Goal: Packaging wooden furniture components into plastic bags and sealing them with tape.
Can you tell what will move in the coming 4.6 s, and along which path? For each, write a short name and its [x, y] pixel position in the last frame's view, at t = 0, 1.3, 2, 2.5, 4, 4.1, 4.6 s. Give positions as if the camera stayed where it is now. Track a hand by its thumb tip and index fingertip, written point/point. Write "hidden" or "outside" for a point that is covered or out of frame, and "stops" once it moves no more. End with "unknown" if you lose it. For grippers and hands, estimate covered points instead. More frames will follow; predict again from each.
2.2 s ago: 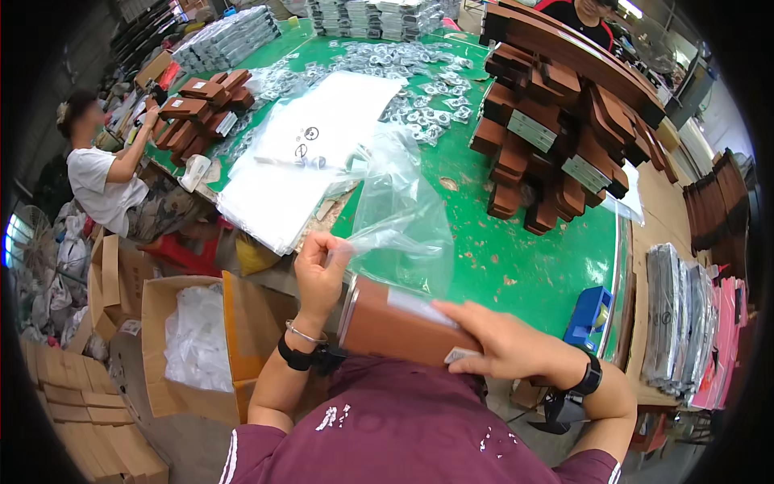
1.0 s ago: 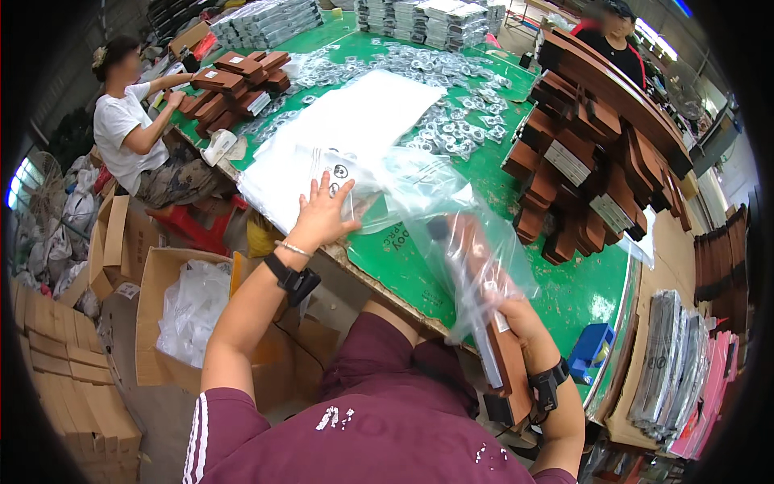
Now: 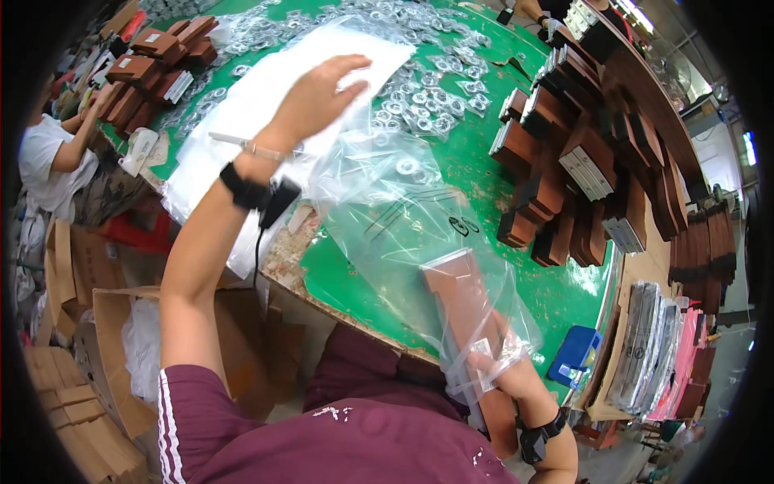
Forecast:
bundle of brown wooden parts: [476, 339] [452, 260] [453, 262] [421, 261] [430, 266] [433, 262] [425, 264]
clear plastic bag: [429, 260] [456, 279] [452, 280] [431, 276] [445, 280] [449, 276] [441, 280]
left hand: [362, 86]/[368, 61] [486, 405]/[515, 391] [456, 379]/[498, 370] [459, 395]/[498, 380] [416, 191]/[405, 150] [399, 192]/[390, 155] [410, 188]/[397, 143]
right hand: [469, 359]/[484, 310] [435, 265]/[467, 219] [443, 301]/[480, 244] [410, 304]/[434, 230] [472, 358]/[506, 321] [485, 360]/[518, 331] [512, 344]/[522, 334]

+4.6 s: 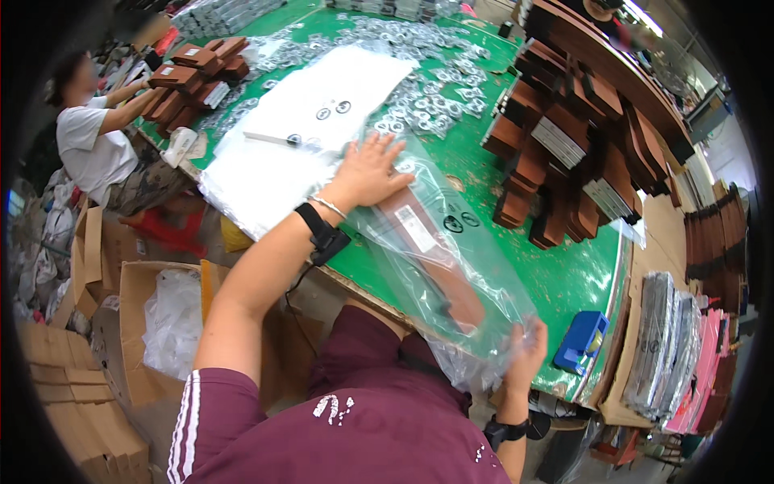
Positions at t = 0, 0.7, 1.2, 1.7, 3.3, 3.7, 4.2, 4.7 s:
small packet of metal rings: hidden hidden hidden hidden [377, 207] [376, 206] [370, 227] [358, 224]
left hand: [410, 178]/[399, 142] [407, 164]/[402, 143] [406, 157]/[401, 137] [408, 155]/[402, 133] [405, 152]/[394, 133] [382, 131]/[374, 129] [395, 192]/[388, 145] [373, 177]/[368, 137]
right hand: [516, 327]/[525, 317] [508, 362]/[522, 360] [440, 224]/[438, 204] [421, 188]/[421, 174] [455, 287]/[461, 253] [523, 339]/[573, 326] [506, 329]/[539, 315] [523, 331]/[514, 319]

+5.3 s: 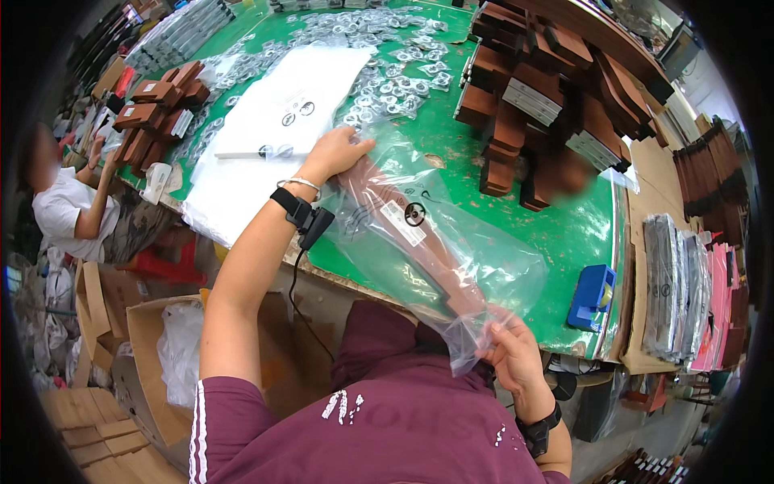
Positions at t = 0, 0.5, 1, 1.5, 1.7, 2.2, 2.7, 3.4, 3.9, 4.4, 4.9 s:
bundle of brown wooden parts: [415, 238] [414, 237] [417, 238] [412, 236] [410, 236] [416, 236] [412, 223] [384, 222] [376, 216] [369, 255] [379, 248]
clear plastic bag: [433, 244] [437, 239] [442, 238] [431, 238] [426, 243] [429, 240] [459, 193] [442, 182] [451, 174] [422, 222] [420, 224]
small packet of metal rings: [351, 220] [346, 220] [354, 221] [348, 216] [345, 215] [338, 218] [326, 223] [290, 237] [284, 237] [291, 256] [305, 231]
left hand: [372, 142]/[351, 142] [359, 127]/[344, 135] [367, 140]/[353, 143] [316, 170]/[317, 141] [292, 201]/[306, 175] [295, 171]/[293, 167] [274, 87]/[281, 97] [223, 94]/[234, 101] [210, 94]/[220, 100] [268, 115]/[271, 125] [298, 133]/[290, 129]
right hand: [495, 323]/[494, 306] [547, 292]/[518, 278] [539, 289]/[539, 274] [524, 321]/[526, 301] [480, 380]/[497, 339] [522, 346]/[522, 339] [694, 262]/[667, 263] [714, 250]/[691, 243] [716, 249]/[693, 227] [633, 273]/[613, 268] [543, 254]/[541, 243]

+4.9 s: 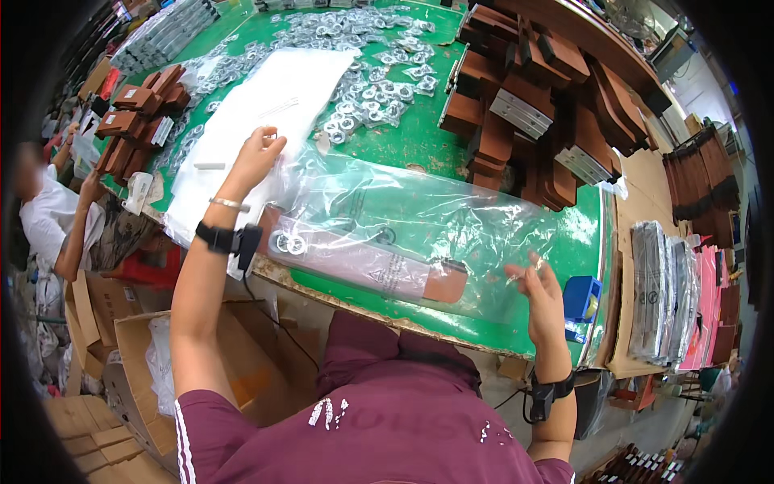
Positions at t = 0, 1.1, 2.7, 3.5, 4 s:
bundle of brown wooden parts: [363, 260] [364, 259] [364, 256] [455, 192] [486, 275]
clear plastic bag: [405, 236] [402, 231] [398, 220] [439, 115] [498, 155]
small packet of metal rings: [288, 243] [302, 222] [323, 204] hidden hidden
left hand: [282, 140]/[274, 134] [285, 230]/[281, 184] [284, 167]/[275, 177] [320, 178]/[362, 187] [348, 228]/[393, 227]
right hand: [530, 267]/[528, 254] [501, 295]/[492, 293] [525, 235]/[517, 232] unknown

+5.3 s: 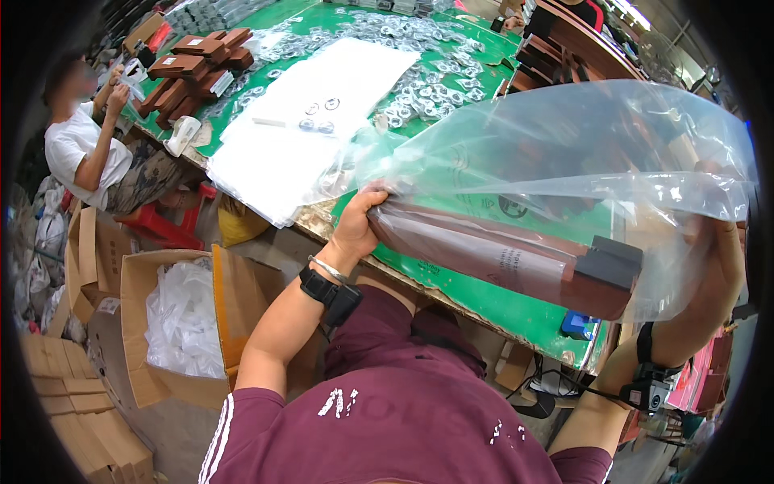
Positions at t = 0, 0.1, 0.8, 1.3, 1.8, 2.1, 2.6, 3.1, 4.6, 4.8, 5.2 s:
bundle of brown wooden parts: [505, 252] [505, 248] [457, 253] [431, 234] [430, 241] [416, 230] [420, 234] stops
clear plastic bag: [550, 194] [550, 191] [522, 228] [473, 229] [476, 232] [466, 237] [466, 236] [463, 228] [476, 235] [470, 234] [467, 228]
left hand: [383, 193]/[402, 177] [378, 192]/[397, 176] [360, 137]/[369, 150] [390, 138]/[382, 151] [394, 130]/[387, 125] [460, 265]/[492, 234] [465, 316]/[493, 299] [468, 323]/[497, 304] [467, 321]/[474, 318] [468, 323]/[474, 321] [474, 324]/[481, 317]
right hand: [723, 216]/[699, 167] [713, 205]/[694, 166] [677, 300]/[678, 275] [559, 304]/[555, 301] [539, 315]/[542, 303] [527, 313]/[525, 304] [529, 319]/[528, 319] [570, 286]/[542, 282] [539, 266]/[556, 235] [533, 259]/[542, 235] [544, 241]/[542, 238]

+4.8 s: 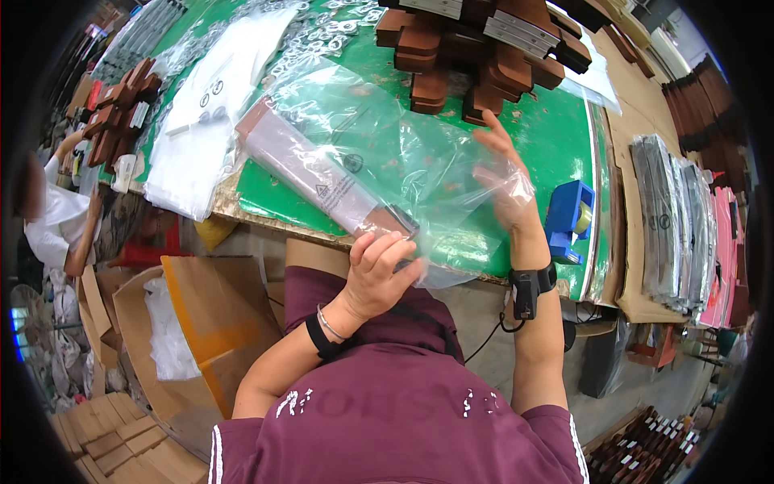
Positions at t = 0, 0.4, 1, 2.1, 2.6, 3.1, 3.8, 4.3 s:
clear plastic bag: [381, 163] [375, 157] [388, 169] [389, 169] [381, 166] [369, 172] [356, 164] [354, 165]
left hand: [414, 267]/[417, 264] [415, 267]/[421, 258] [400, 276]/[424, 235] [423, 268]/[430, 236] [416, 254]/[425, 247] [413, 269]/[415, 264] [400, 264]/[409, 255] [397, 265]/[403, 252]
right hand: [474, 172]/[478, 140] [488, 147]/[484, 145] [485, 246]/[501, 218] [476, 272]/[481, 261] [482, 231]/[493, 202] [455, 197]/[450, 153] [439, 251]/[464, 199] [412, 267]/[402, 240]

